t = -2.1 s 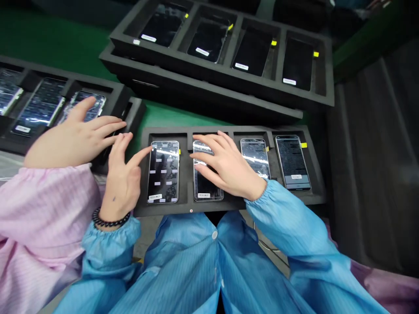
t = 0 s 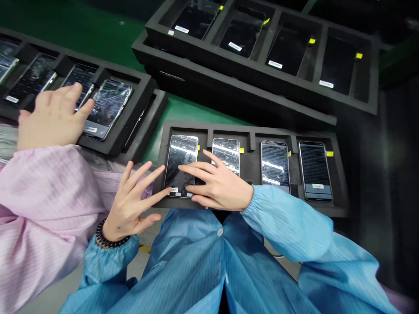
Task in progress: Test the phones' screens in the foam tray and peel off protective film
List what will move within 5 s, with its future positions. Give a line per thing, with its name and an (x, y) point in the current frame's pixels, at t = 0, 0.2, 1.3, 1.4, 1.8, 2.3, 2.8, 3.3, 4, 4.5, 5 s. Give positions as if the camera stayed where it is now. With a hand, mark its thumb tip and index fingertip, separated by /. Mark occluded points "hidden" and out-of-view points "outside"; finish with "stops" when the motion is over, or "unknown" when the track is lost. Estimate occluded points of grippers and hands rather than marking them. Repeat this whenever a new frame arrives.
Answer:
left hand: (159, 214)/(175, 188) (152, 219)/(167, 189) (182, 150)/(193, 135) (184, 152)/(196, 138) (190, 153)/(198, 142) (181, 156)/(179, 145) (185, 157)/(180, 139) (180, 186)/(177, 162) (179, 178)/(176, 156) (173, 211)/(170, 187) (160, 208)/(169, 198)
right hand: (190, 197)/(188, 190) (187, 207)/(186, 198) (225, 152)/(220, 143) (220, 152)/(215, 143) (219, 153)/(216, 144) (241, 153)/(236, 145) (238, 154)/(236, 145) (240, 186)/(235, 175) (241, 175)/(238, 164) (243, 206)/(237, 199) (246, 206)/(240, 205)

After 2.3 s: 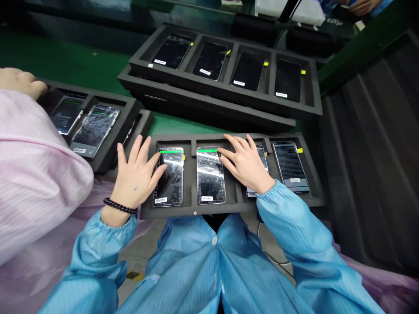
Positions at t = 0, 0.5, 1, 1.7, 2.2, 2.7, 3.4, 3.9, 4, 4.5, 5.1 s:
left hand: (166, 165)/(165, 156) (169, 166)/(165, 151) (167, 193)/(163, 171) (165, 186)/(162, 167) (162, 219)/(157, 196) (148, 217)/(158, 207) (155, 220)/(176, 205) (166, 215)/(184, 202) (166, 209)/(184, 198) (169, 176)/(183, 168) (174, 156)/(185, 148)
right hand: (220, 157)/(217, 150) (218, 158)/(217, 151) (221, 187)/(218, 178) (222, 176)/(220, 168) (225, 204)/(222, 200) (228, 204)/(225, 205) (216, 209)/(209, 205) (205, 209)/(200, 203) (205, 203)/(200, 199) (203, 170)/(197, 169) (202, 155)/(196, 152)

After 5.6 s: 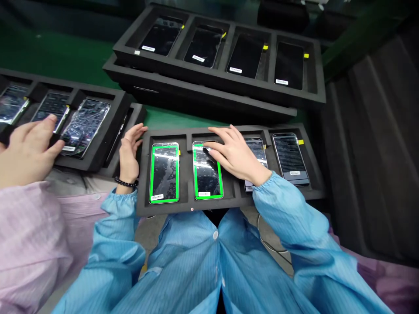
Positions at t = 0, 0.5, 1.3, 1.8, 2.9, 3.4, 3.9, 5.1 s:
left hand: (125, 140)/(143, 125) (125, 134)/(144, 123) stops
right hand: (210, 151)/(205, 146) (210, 144)/(204, 139) (178, 206)/(176, 199) (153, 211)/(151, 202) (172, 156)/(172, 152) (157, 189)/(159, 183) (148, 181)/(149, 178) (169, 192)/(167, 185)

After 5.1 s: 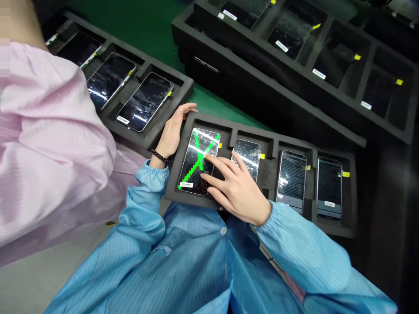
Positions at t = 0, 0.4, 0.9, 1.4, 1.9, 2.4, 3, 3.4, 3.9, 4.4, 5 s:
left hand: (178, 108)/(197, 106) (177, 108)/(197, 107) (180, 110)/(198, 107) (175, 109)/(197, 107) (177, 109)/(197, 107) (175, 109)/(197, 107) (175, 109)/(196, 107) (173, 110)/(194, 107) (166, 112)/(193, 107) (177, 108)/(195, 107) (207, 161)/(219, 140)
right hand: (207, 187)/(201, 177) (229, 189)/(214, 186) (268, 157)/(259, 148) (251, 183)/(242, 173) (235, 215)/(226, 202) (252, 147)/(241, 143) (247, 170)/(239, 163) (255, 204)/(246, 191) (271, 210)/(257, 208) (280, 167)/(266, 164) (270, 166)/(260, 158)

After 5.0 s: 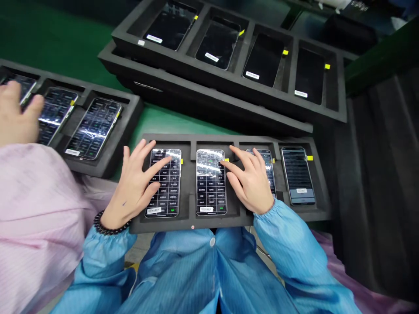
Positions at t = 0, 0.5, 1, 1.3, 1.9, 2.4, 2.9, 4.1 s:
left hand: (160, 183)/(171, 158) (163, 185)/(171, 156) (146, 226)/(144, 188) (139, 245)/(151, 214) (147, 241)/(153, 213) (150, 239)/(153, 212) (149, 244)/(151, 212) (216, 163)/(207, 157)
right hand: (228, 171)/(221, 163) (229, 171)/(223, 159) (228, 209)/(218, 204) (220, 222)/(212, 215) (208, 232)/(201, 210) (208, 233)/(202, 211) (207, 233)/(199, 210) (251, 228)/(238, 203)

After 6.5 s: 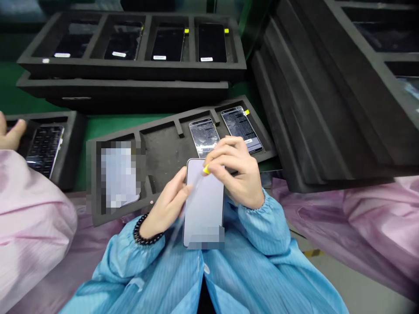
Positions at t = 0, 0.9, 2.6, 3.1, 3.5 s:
smartphone with silver edges: (204, 203) (203, 204) (165, 157) stops
clear protective film with yellow tab: (178, 222) (156, 182) (165, 157) stops
left hand: (197, 182)/(200, 169) (189, 178)/(194, 165) (134, 143)/(142, 147) unknown
right hand: (205, 165)/(201, 175) (209, 161)/(188, 158) (210, 150)/(199, 146) (208, 150)/(199, 151) (206, 151)/(197, 155)

